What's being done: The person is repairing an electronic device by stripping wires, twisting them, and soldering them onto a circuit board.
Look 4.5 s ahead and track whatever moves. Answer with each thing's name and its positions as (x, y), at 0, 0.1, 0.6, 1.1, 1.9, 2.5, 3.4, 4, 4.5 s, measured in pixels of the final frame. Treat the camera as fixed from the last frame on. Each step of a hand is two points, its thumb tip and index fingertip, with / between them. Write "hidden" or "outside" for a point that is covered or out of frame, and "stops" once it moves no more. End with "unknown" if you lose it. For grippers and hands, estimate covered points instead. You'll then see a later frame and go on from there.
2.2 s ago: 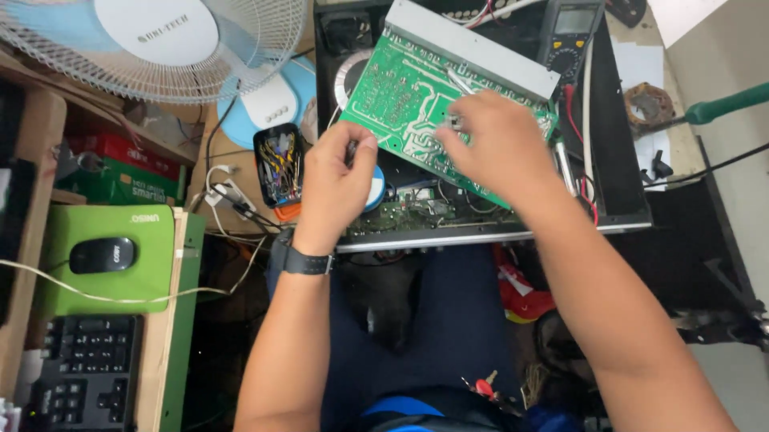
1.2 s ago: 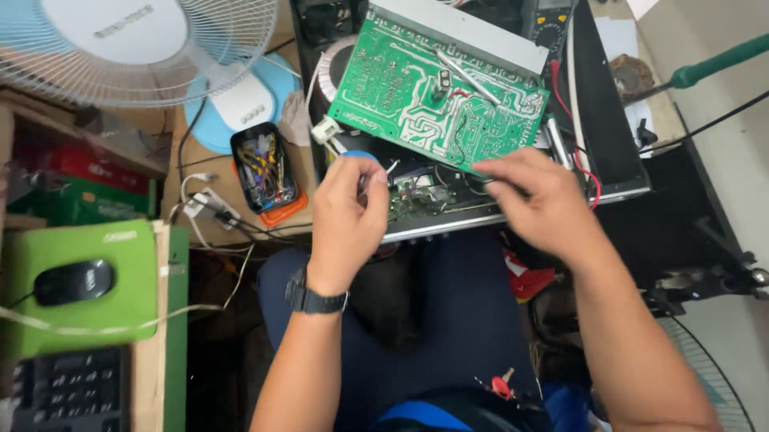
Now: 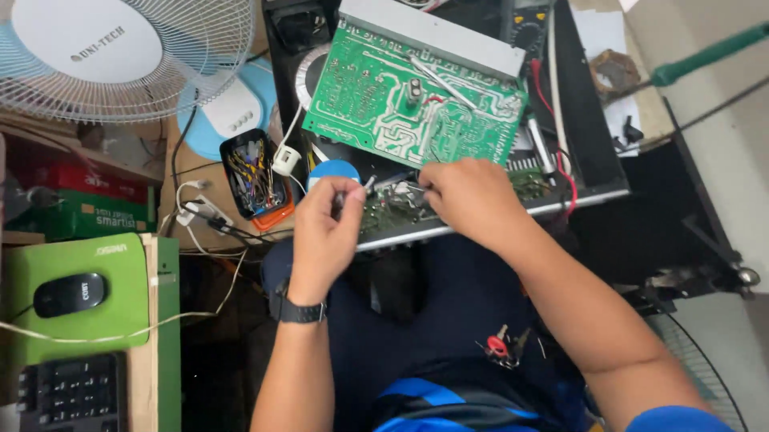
green-handled soldering iron: (673, 72) (673, 72) (673, 72) (673, 72) (673, 72) (673, 72) (673, 72) (698, 53) (683, 57)
silver solder wire: (364, 187) (364, 184) (383, 185) (370, 146) (363, 110) (381, 114) (370, 95) (374, 116) (375, 114)
left hand: (356, 194)/(359, 196) (354, 192)/(357, 193) (376, 188)/(378, 194) (387, 140)/(385, 142) (378, 103)/(375, 103) (379, 143)/(397, 95) (387, 93)/(392, 94) (394, 119)/(385, 132) (394, 118)/(386, 131)
right hand: (435, 198)/(431, 194) (452, 194)/(447, 185) (527, 161)/(532, 166) (532, 128)/(532, 123) (449, 134)/(440, 131) (397, 110)/(384, 90) (563, 66)/(562, 55) (677, 71)/(744, 30) (662, 55)/(691, 58)

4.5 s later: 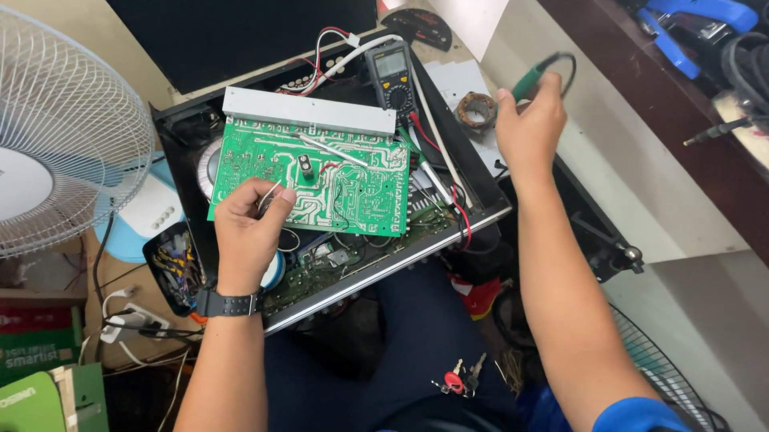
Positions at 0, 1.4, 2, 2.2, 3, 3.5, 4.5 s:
green-handled soldering iron: (521, 89) (528, 130) (421, 170) (420, 172) (413, 173) (402, 162) (398, 164)
silver solder wire: (270, 192) (253, 169) (270, 171) (276, 169) (278, 167) (281, 169) (285, 171)
left hand: (290, 191)/(286, 204) (262, 167)/(269, 176) (286, 169)/(282, 181) (289, 170)/(295, 170) (290, 169)/(293, 174) (292, 172)/(296, 177) (295, 175)/(295, 181)
right hand: (505, 90)/(526, 89) (532, 134)/(548, 128) (426, 170)/(439, 165) (424, 173)/(438, 167) (418, 173)/(432, 170) (404, 153)/(418, 154) (400, 155)/(414, 155)

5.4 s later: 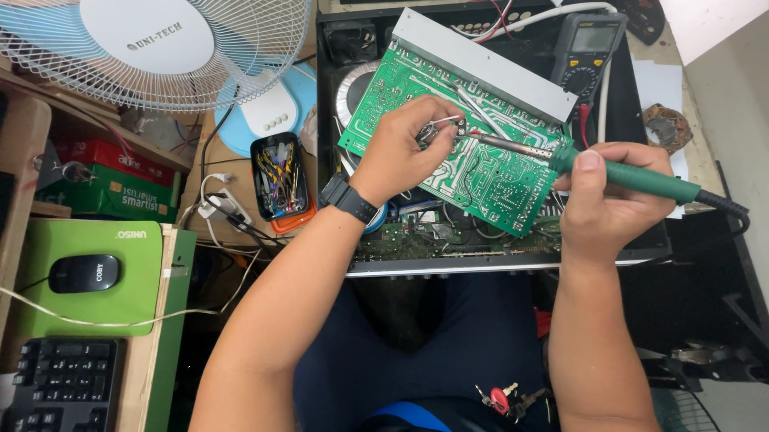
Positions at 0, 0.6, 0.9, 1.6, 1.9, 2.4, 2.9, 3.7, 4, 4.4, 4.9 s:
right hand: (591, 153)/(601, 156) (590, 151)/(599, 157) (591, 152)/(601, 157) (592, 154)/(603, 156) (591, 155)/(604, 157) (607, 161)/(620, 162) (596, 161)/(607, 161) (591, 156)/(604, 158) stops

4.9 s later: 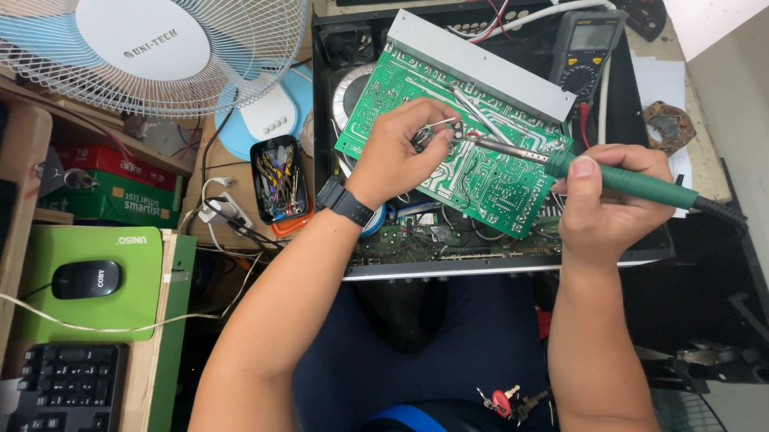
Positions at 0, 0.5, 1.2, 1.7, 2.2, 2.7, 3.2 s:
green-handled soldering iron: (566, 164) (565, 165) (601, 166) (617, 151) (569, 132) (534, 136) (486, 100)
silver solder wire: (440, 122) (440, 122) (439, 125) (415, 107) (430, 166) (421, 173) (349, 155)
left hand: (449, 132)/(442, 141) (449, 132)/(442, 141) (448, 133)/(441, 142) (437, 109)/(432, 114) (471, 167)/(466, 169) (459, 177)/(457, 174) (373, 144)/(379, 144)
right hand: (586, 158)/(599, 160) (587, 156)/(599, 159) (630, 161)/(635, 166) (637, 156)/(646, 157) (500, 188)/(544, 172) (491, 177)/(518, 170) (467, 154)/(470, 131)

